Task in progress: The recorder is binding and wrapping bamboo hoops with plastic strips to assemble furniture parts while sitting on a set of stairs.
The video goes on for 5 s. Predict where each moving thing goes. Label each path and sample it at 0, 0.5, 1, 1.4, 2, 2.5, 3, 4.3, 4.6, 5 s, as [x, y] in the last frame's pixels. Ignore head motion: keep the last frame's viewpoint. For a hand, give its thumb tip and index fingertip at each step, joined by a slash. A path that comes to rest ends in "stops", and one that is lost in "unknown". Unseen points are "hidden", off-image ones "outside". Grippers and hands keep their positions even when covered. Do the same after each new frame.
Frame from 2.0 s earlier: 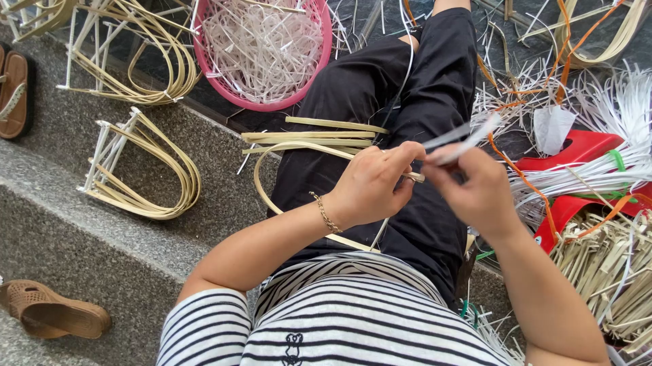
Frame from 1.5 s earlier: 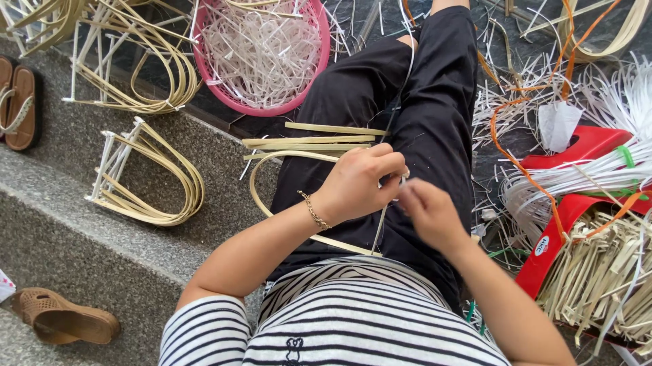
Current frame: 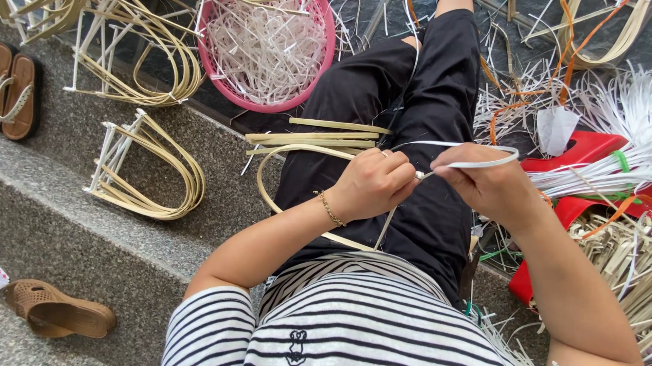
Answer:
U-shaped bamboo hoop with crossbar: [301, 148] [298, 162] [304, 187] [298, 158] [300, 182] [297, 165] [297, 172] [300, 196] [305, 194] [296, 175]
long white plastic binding strip: [474, 164] [387, 136] [399, 174] [418, 180] [405, 187] [409, 189] [412, 202] [492, 190] [468, 158] [446, 142]
left hand: [417, 182]/[404, 179] [409, 187]/[398, 185] [398, 175]/[399, 171] [407, 188]/[412, 180] [397, 197]/[411, 172] [405, 178]/[405, 171] [397, 202]/[405, 195] [385, 172]/[387, 169] [386, 170]/[375, 165] [394, 180]/[378, 161]
right hand: [435, 173]/[436, 170] [397, 166]/[399, 175] [402, 184]/[395, 175] [423, 169]/[432, 172] [402, 171]/[403, 180] [405, 204]/[414, 205] [405, 180]/[408, 189] [605, 188]/[572, 197] [634, 195]/[612, 194] [412, 156]/[405, 174]

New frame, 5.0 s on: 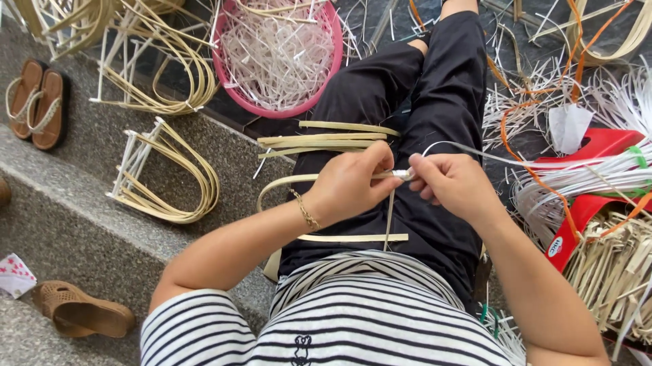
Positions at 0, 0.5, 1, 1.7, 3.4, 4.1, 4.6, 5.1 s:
U-shaped bamboo hoop with crossbar: [304, 179] [310, 182] [308, 171] [308, 187] [343, 185] [334, 195] [338, 194] [342, 202]
long white plastic binding strip: [453, 145] [436, 132] [466, 195] [433, 160] [444, 198] [390, 200] [390, 211] [433, 181]
left hand: [400, 183]/[385, 164] [396, 192]/[399, 183] [391, 184]/[390, 177] [391, 200]/[388, 179] [362, 150]/[347, 146] [379, 170]/[371, 165] [379, 185]/[371, 175] [377, 198]/[378, 189]
right hand: [419, 160]/[413, 178] [404, 170]/[413, 175] [418, 238]/[417, 235] [473, 137]/[461, 145] [517, 229]/[508, 217] [401, 212]/[393, 220] [409, 232]/[389, 228] [446, 185]/[434, 170]

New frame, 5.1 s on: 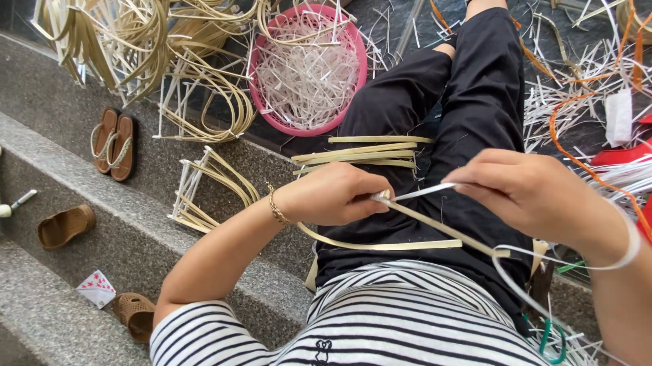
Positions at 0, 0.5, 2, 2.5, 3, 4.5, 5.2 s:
U-shaped bamboo hoop with crossbar: [351, 213] [352, 207] [345, 209] [347, 209] [322, 195] [353, 208] [354, 211]
long white plastic binding strip: [443, 187] [402, 225] [417, 162] [473, 206] [482, 227] [422, 183] [424, 194]
left hand: [385, 208]/[387, 198] [392, 185]/[382, 177] [385, 198]/[375, 195] [391, 196]/[383, 188] [348, 155]/[337, 150] [390, 203]/[384, 198] [393, 208]/[379, 204]
right hand: [456, 190]/[444, 176] [415, 246]/[407, 255] [418, 177]/[411, 189] [414, 232]/[396, 209] [620, 255]/[623, 243] [432, 187]/[433, 192] [437, 197]/[434, 195]

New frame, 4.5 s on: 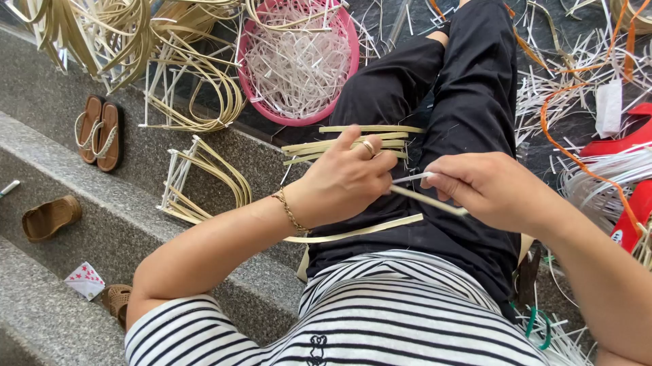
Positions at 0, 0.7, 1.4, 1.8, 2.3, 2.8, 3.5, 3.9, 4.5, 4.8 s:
U-shaped bamboo hoop with crossbar: [346, 203] [348, 206] [350, 207] [349, 211] [340, 208] [336, 208] [329, 193] [330, 220] [331, 211] [333, 210]
long white plastic binding strip: [418, 177] [420, 187] [402, 209] [483, 209] [408, 184] [489, 200] [518, 198] [492, 189] [416, 189] [497, 232]
left hand: [385, 197]/[378, 192] [388, 203]/[374, 199] [387, 210]/[381, 205] [388, 216]/[382, 212] [387, 217]/[377, 211] [393, 219]/[382, 209] [382, 168]/[368, 166] [396, 236]/[380, 229] [393, 217]/[379, 213] [398, 221]/[384, 218]
right hand: [428, 181]/[429, 185] [433, 191]/[429, 188] [407, 201]/[399, 206] [402, 220]/[397, 225] [409, 200]/[405, 204] [419, 184]/[417, 187] [551, 262]/[536, 218] [413, 220]/[417, 237] [425, 190]/[422, 197] [402, 236]/[393, 239]

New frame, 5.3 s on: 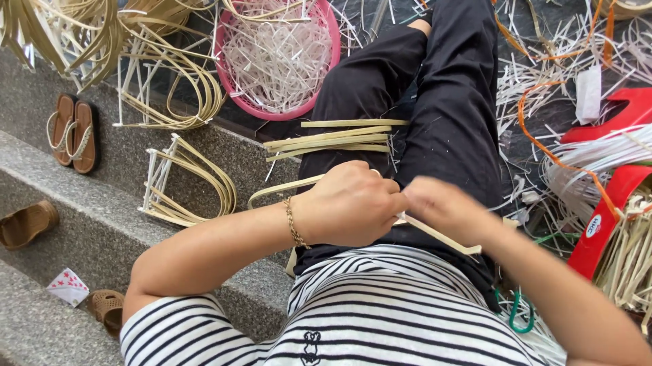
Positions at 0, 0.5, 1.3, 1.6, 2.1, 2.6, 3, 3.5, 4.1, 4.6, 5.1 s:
U-shaped bamboo hoop with crossbar: [326, 205] [323, 203] [322, 201] [317, 198] [320, 200] [317, 200] [316, 199] [313, 197] stops
long white plastic binding strip: [401, 216] [411, 186] [407, 199] [394, 224] [398, 220] [399, 214] [524, 219] [408, 190] [399, 215] [398, 225] [400, 220]
left hand: [394, 222]/[385, 213] [391, 215]/[385, 211] [395, 215]/[385, 213] [386, 198]/[378, 198] [396, 211]/[385, 209] [393, 215]/[385, 213] [392, 215]/[388, 211] [392, 219]/[383, 215] [390, 202]/[378, 200] [394, 206]/[383, 204] [400, 216]/[391, 212]
right hand: [410, 204]/[402, 207] [415, 190]/[412, 195] [408, 208]/[401, 211] [405, 254]/[391, 250] [401, 235]/[393, 238] [406, 209]/[406, 218] [402, 224]/[397, 226] [411, 202]/[406, 203] [416, 234]/[405, 231] [408, 241]/[401, 237] [404, 233]/[396, 231]

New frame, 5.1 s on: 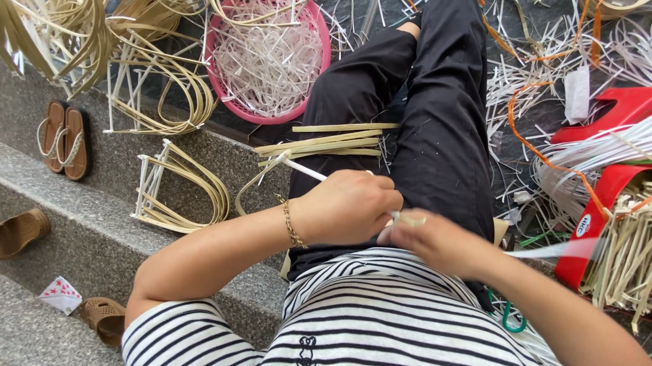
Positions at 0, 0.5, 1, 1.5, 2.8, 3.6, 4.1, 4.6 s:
U-shaped bamboo hoop with crossbar: [304, 198] [303, 197] [301, 194] [303, 192] [307, 186] [313, 180] [287, 180] [311, 199]
long white plastic binding strip: [394, 219] [402, 199] [407, 191] [408, 205] [374, 126] [348, 151] [322, 182] [356, 154]
left hand: [393, 215]/[384, 212] [390, 222]/[380, 217] [388, 214]/[378, 208] [394, 199]/[380, 195] [380, 172]/[392, 158] [382, 174]/[383, 146] [360, 190]/[359, 168] [357, 189]/[359, 191]
right hand: [398, 232]/[390, 230] [409, 209]/[405, 212] [412, 205]/[413, 208] [420, 210]/[417, 215] [388, 178]/[383, 170] [388, 179]/[389, 147] [371, 225]/[351, 191] [361, 211]/[355, 206]

